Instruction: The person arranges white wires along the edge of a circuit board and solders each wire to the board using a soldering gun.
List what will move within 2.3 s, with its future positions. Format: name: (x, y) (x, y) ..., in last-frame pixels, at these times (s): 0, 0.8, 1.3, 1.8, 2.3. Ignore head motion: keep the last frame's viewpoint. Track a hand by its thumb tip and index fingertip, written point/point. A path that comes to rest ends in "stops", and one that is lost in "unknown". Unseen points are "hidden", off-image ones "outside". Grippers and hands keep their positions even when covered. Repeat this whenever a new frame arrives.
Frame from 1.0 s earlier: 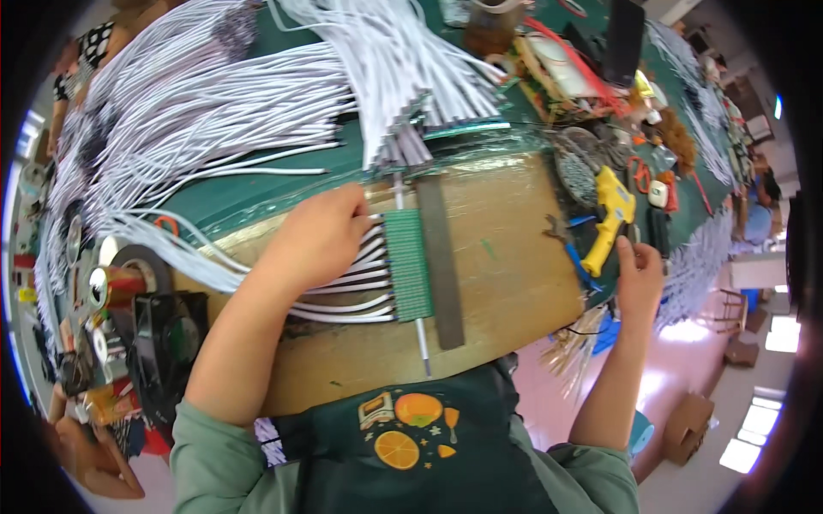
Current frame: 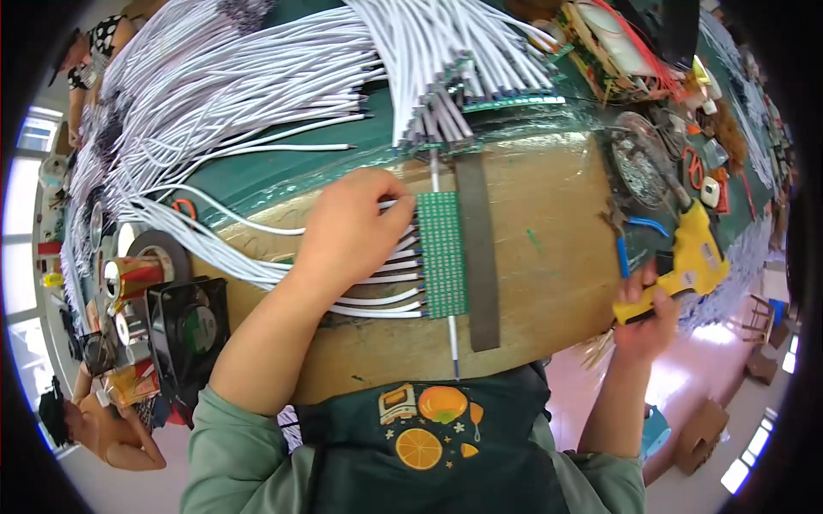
yellow soldering gun: (694, 251) (629, 266) (552, 269) (546, 266) (545, 263)
right hand: (656, 293)/(662, 255) (623, 323)/(600, 269) (523, 335)/(520, 283) (525, 328)/(517, 290) (521, 324)/(517, 295)

